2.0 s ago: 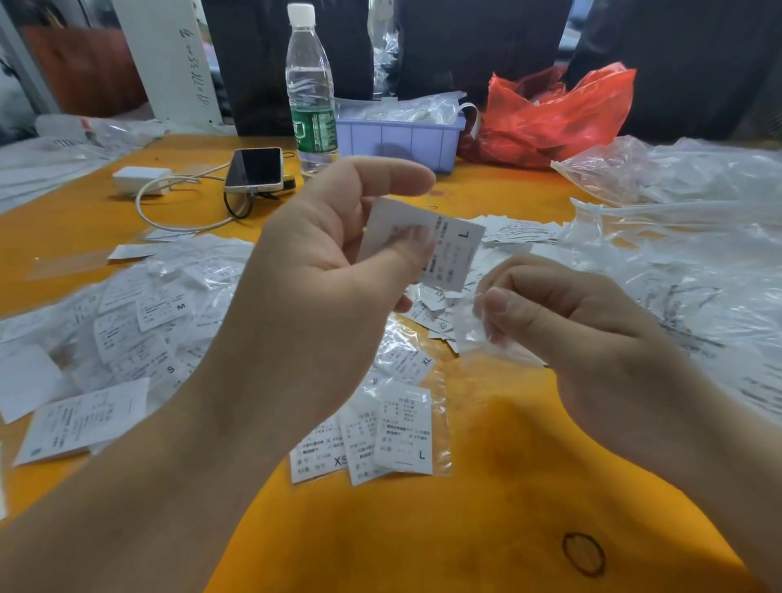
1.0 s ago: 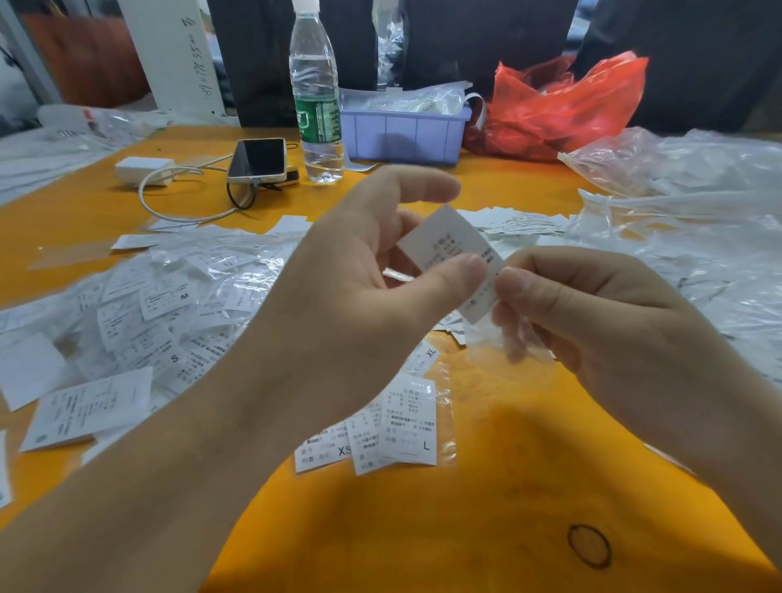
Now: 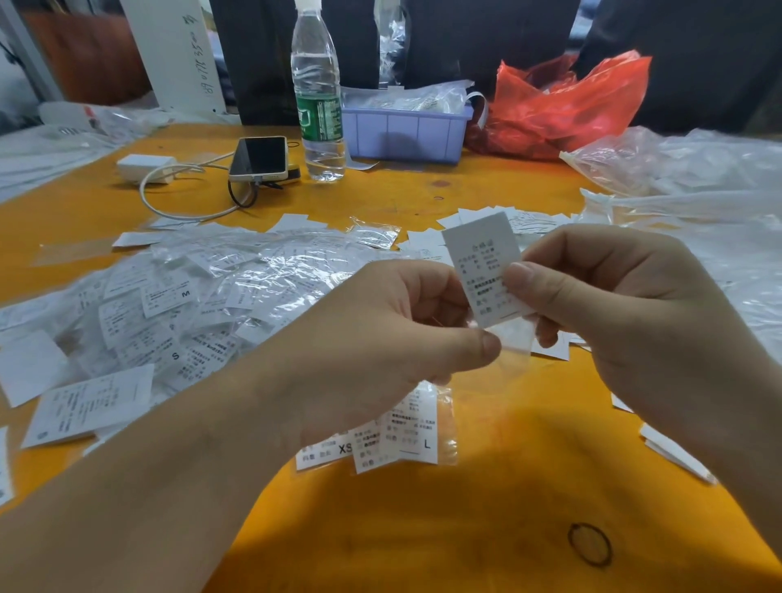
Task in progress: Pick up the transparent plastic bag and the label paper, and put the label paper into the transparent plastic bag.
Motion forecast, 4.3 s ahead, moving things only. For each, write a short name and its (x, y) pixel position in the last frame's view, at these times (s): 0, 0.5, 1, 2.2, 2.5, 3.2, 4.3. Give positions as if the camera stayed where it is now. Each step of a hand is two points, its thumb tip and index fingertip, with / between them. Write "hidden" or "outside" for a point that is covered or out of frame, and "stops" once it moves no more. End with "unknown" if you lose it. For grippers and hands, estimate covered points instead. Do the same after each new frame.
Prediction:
white paper label, size L: (491, 269) (511, 258) (510, 252) (518, 231) (512, 237) (507, 239) (497, 249)
small transparent plastic bag: (491, 361) (488, 355) (487, 351) (490, 345) (491, 343) (492, 332) (455, 324)
left hand: (497, 352)/(519, 317) (502, 337)/(514, 327) (514, 317)/(509, 323) (521, 316)/(508, 319) (517, 315)/(508, 319) (515, 306)/(504, 317) (516, 311)/(486, 292)
right hand: (511, 267)/(501, 297) (535, 247)/(524, 281) (531, 246)/(524, 276) (537, 232)/(531, 265) (533, 234)/(524, 272) (538, 238)/(512, 269) (499, 288)/(500, 319)

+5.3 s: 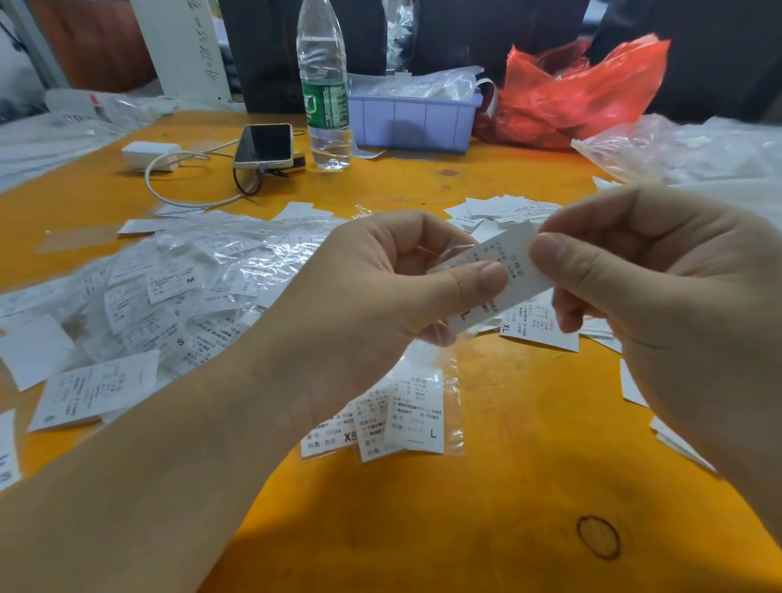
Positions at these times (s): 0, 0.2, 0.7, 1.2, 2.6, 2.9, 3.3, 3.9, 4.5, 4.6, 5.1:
white paper label, size L: (495, 275) (452, 306) (454, 303) (369, 229) hidden hidden hidden (197, 356) stops
small transparent plastic bag: (455, 300) (450, 304) (451, 301) (369, 234) hidden hidden hidden (200, 355) stops
white paper label, size XL: (539, 324) (539, 324) (539, 324) (539, 324) (539, 324) (539, 324) (581, 321) (568, 353) (522, 362) stops
small transparent plastic bag: hidden hidden hidden hidden hidden hidden hidden hidden (534, 284) (538, 285) (543, 366)
left hand: (510, 287)/(491, 277) (506, 272)/(490, 267) (490, 218)/(486, 282) (367, 171)/(367, 209) (522, 341)/(499, 359) (595, 370)/(586, 305) (603, 387)/(571, 337) (583, 377)/(567, 341) (516, 335)/(531, 320) (514, 331)/(542, 319) (521, 343)/(531, 316)
right hand: (538, 242)/(534, 240) (510, 284)/(487, 259) (496, 296)/(496, 264) (513, 289)/(503, 257) (652, 316)/(645, 299) (607, 306)/(625, 289) (605, 312)/(622, 285) (693, 299)/(649, 275) (539, 304)/(538, 236) (547, 301)/(544, 228) (542, 316)/(515, 318)

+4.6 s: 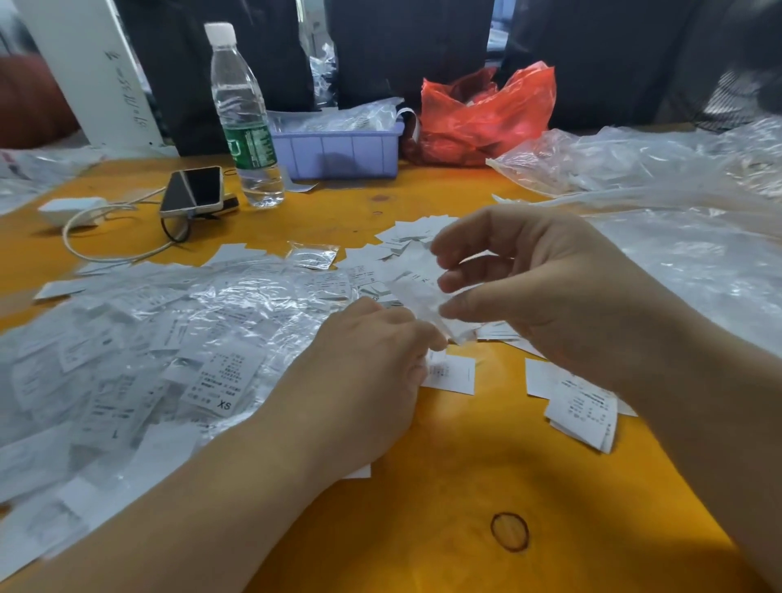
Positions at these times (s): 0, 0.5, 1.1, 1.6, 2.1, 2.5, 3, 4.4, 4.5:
white paper label, size XL: (447, 373) (447, 373) (447, 373) (447, 373) (447, 373) (434, 378) (450, 369) (433, 321) (431, 323)
small transparent plastic bag: (434, 306) (453, 378) (406, 333) (398, 339) (398, 349) (384, 340) (380, 336) (375, 344) (374, 346)
left hand: (430, 348)/(457, 332) (436, 359)/(446, 330) (446, 312)/(435, 314) (414, 313)/(406, 327) (424, 312)/(423, 332) (391, 307)/(392, 317) (386, 298)/(389, 309) (400, 307)/(408, 328) (404, 307)/(409, 329)
right hand: (446, 318)/(427, 255) (452, 330)/(419, 338) (438, 315)/(410, 284) (406, 339)/(392, 311) (374, 345)/(378, 315) (423, 376)/(428, 357) (436, 347)/(445, 350) (409, 317)/(393, 313) (407, 321)/(391, 317)

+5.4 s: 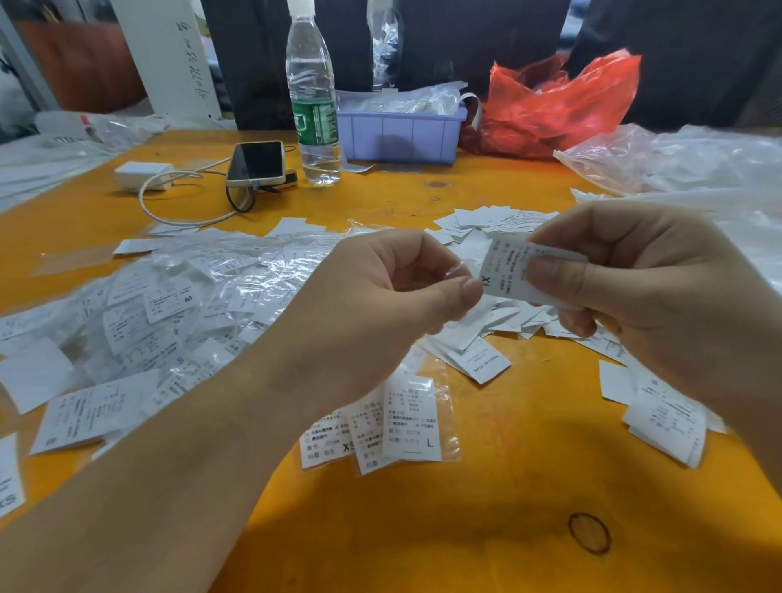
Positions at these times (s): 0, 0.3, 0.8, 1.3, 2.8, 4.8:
white paper label, size XL: (530, 271) (533, 269) (527, 293) (511, 289) (447, 306) hidden
small transparent plastic bag: (458, 315) (458, 316) (462, 319) (461, 315) (442, 311) hidden
left hand: (492, 286)/(481, 289) (480, 283)/(478, 289) (488, 279)/(484, 297) (484, 275)/(480, 292) (477, 262)/(482, 291) (357, 316)/(362, 298)
right hand: (530, 278)/(518, 266) (544, 276)/(523, 262) (519, 292)/(508, 275) (541, 266)/(540, 205) (479, 318)/(468, 284) (368, 543)/(330, 473)

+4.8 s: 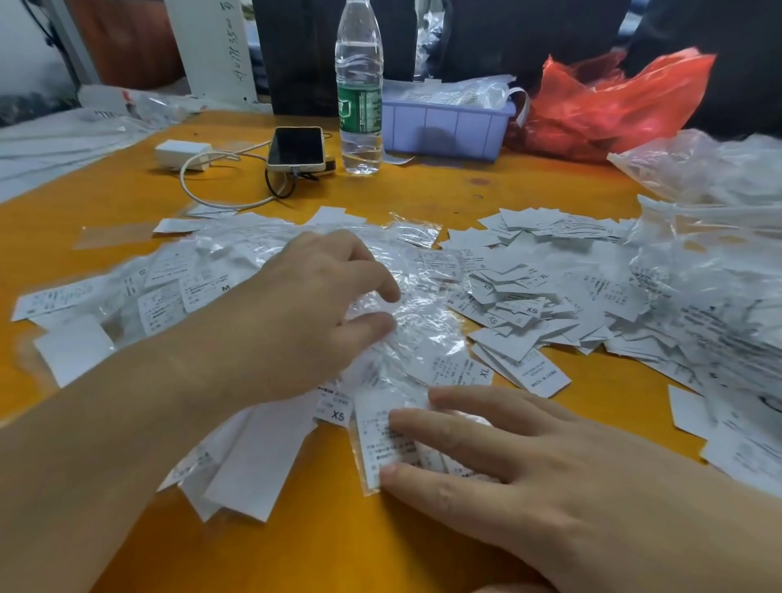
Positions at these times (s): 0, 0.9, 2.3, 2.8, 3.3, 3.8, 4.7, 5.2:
white paper label, size XL: hidden hidden hidden hidden (530, 337) (533, 321) (622, 284) (755, 299)
bunch of three bagged labels: (415, 443) (437, 477) (445, 468) stops
left hand: (412, 317)/(414, 297) (467, 346)/(448, 283) (515, 399)/(489, 328) (498, 338)/(454, 309) (521, 346)/(521, 316) (529, 327)/(542, 305) (600, 282)/(619, 283) (726, 275)/(713, 307)
right hand: (423, 567)/(376, 482) (444, 568)/(395, 495) (511, 437)/(463, 332) (527, 361)/(517, 335) (534, 342)/(524, 325) (557, 330)/(530, 310) (655, 274)/(642, 287) outside/(759, 319)

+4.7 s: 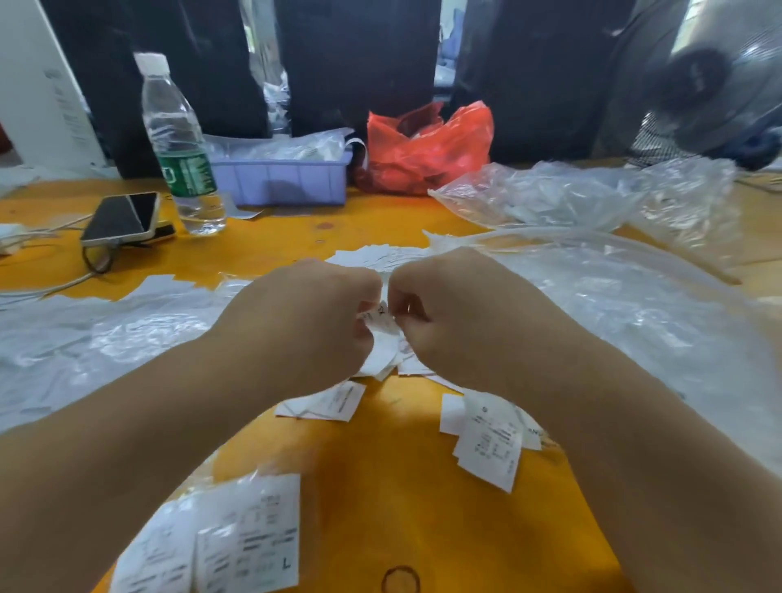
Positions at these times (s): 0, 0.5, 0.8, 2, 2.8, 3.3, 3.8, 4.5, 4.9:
white paper label, size XL: (378, 318) (465, 315) (433, 320) (212, 338) (143, 356) (103, 334) (172, 366) (243, 318) (275, 316)
small transparent plastic bag: hidden hidden hidden (243, 366) (220, 318) (231, 373) (232, 388) (262, 400) (206, 380)
left hand: (363, 319)/(373, 318) (442, 299)/(440, 326) (416, 308)/(421, 336) (234, 299)/(295, 359) (212, 360)/(228, 361) (139, 321)/(204, 302) (219, 365)/(262, 337) (245, 408)/(260, 396) (219, 374)/(204, 371)
right hand: (404, 304)/(397, 317) (531, 322)/(505, 322) (524, 348)/(493, 341) (246, 340)/(198, 278) (177, 379)/(208, 381) (206, 337)/(242, 376) (179, 366)/(218, 400) (253, 350)/(251, 358) (287, 347)/(286, 340)

